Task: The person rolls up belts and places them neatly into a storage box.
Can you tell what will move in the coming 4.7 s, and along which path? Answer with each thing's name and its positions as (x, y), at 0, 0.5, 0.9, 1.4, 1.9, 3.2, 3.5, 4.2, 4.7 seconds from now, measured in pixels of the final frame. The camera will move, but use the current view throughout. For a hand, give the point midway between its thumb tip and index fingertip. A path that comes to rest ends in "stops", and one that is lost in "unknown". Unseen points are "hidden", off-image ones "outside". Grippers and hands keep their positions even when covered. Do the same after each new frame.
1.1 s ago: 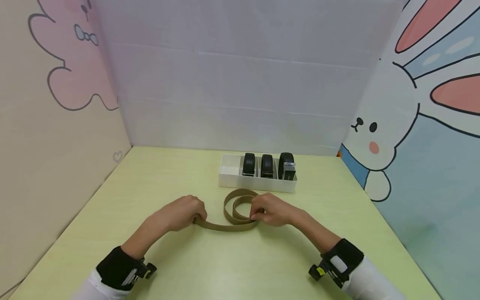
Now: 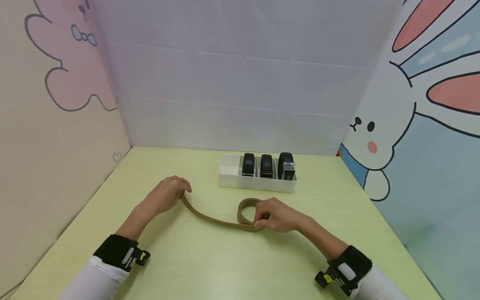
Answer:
tan belt: (244, 217) (241, 218) (229, 222) (228, 219) (228, 204) (234, 212) (232, 207) (236, 208) (237, 208)
left hand: (185, 193) (184, 206) (207, 206) (234, 199) (234, 231) (229, 229) (224, 220) (231, 218) (231, 217)
right hand: (255, 227) (251, 229) (243, 232) (238, 231) (237, 228) (241, 193) (255, 205) (250, 218) (249, 224)

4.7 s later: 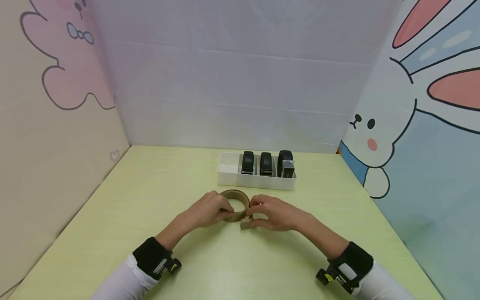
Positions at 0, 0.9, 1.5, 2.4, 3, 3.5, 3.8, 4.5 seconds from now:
tan belt: (236, 207) (235, 205) (232, 204) (236, 184) (235, 154) (230, 150) (229, 155) (228, 161)
left hand: (231, 216) (233, 218) (230, 224) (234, 190) (231, 156) (226, 153) (224, 158) (225, 167)
right hand: (248, 223) (241, 217) (237, 219) (239, 189) (235, 159) (229, 157) (228, 163) (229, 172)

